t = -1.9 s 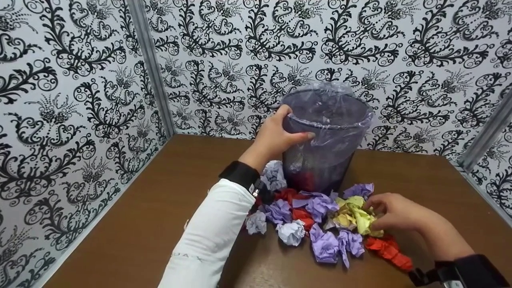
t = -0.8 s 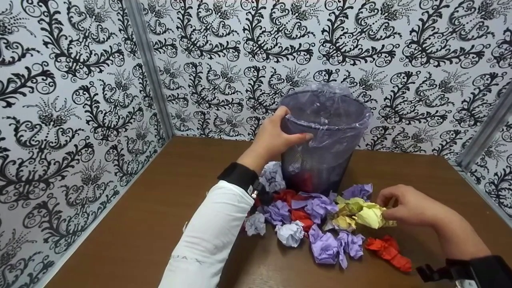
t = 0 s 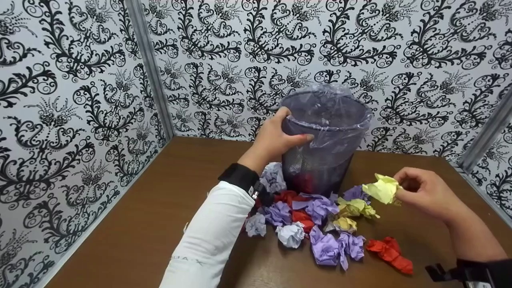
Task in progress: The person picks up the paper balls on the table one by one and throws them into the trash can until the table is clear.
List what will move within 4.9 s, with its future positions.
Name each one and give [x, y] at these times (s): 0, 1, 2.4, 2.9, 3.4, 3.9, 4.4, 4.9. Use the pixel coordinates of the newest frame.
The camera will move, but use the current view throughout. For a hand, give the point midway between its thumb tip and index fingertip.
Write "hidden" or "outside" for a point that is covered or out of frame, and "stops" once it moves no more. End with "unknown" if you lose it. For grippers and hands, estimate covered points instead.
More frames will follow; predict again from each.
light yellow paper ball: [382, 189] [403, 158] [404, 147] [386, 94] [343, 80] [317, 100] [315, 111] hidden
right hand: [395, 193] [416, 166] [419, 155] [399, 102] [357, 84] [329, 100] [326, 111] [330, 108]

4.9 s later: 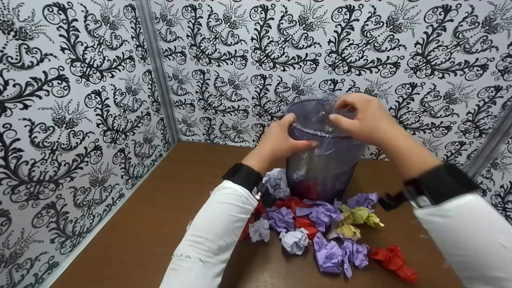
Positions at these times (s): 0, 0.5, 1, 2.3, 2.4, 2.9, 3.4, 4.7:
red paper ball: [394, 262] [394, 262] [394, 262] [392, 250] [392, 250] [397, 241] [402, 217] [417, 176]
right hand: [335, 116] [380, 172] [385, 245] [389, 251] [390, 250] [395, 241] [400, 220] [419, 180]

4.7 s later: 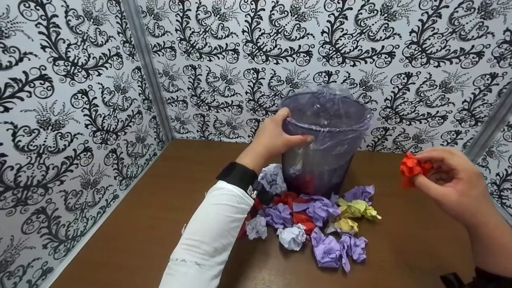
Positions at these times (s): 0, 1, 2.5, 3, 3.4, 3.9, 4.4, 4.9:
red paper ball: [414, 169] [371, 69] hidden hidden hidden hidden hidden hidden
right hand: [415, 172] [373, 70] [320, 118] [361, 101] [373, 136] [363, 179] [361, 189] [365, 192]

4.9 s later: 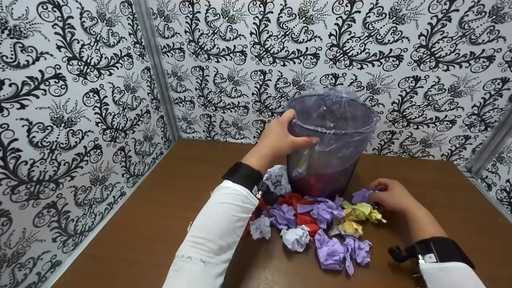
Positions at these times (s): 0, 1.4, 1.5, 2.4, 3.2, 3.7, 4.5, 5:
purple paper ball: [363, 196] [390, 161] [391, 159] [386, 102] [341, 82] [321, 104] hidden hidden
right hand: [370, 195] [400, 160] [401, 158] [395, 104] [349, 83] [331, 106] [328, 119] [368, 137]

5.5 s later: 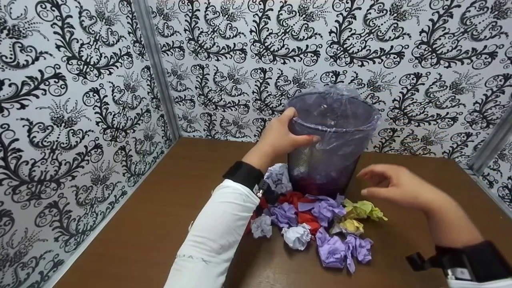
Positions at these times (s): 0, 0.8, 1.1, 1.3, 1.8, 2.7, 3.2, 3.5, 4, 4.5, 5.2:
yellow-green paper ball: [364, 210] [357, 209] [357, 208] [358, 208] [363, 207] [378, 178] [392, 168] [401, 162] [407, 154] [413, 114] [366, 80]
right hand: [363, 187] [360, 207] [360, 210] [361, 211] [369, 210] [379, 182] [392, 171] [401, 163] [408, 156] [412, 118] [364, 83]

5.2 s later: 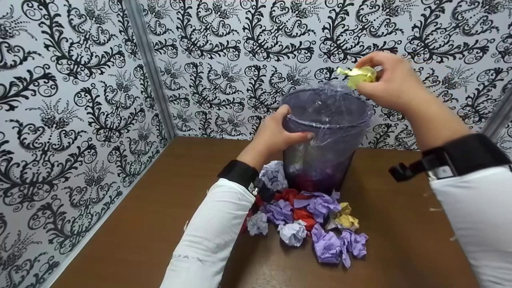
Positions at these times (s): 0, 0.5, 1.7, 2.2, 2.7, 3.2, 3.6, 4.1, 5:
yellow-green paper ball: [358, 76] [330, 93] hidden hidden hidden hidden hidden hidden hidden
right hand: [357, 80] [330, 97] [329, 107] [356, 127] [346, 208] [338, 235] [340, 240] [344, 258] [354, 253]

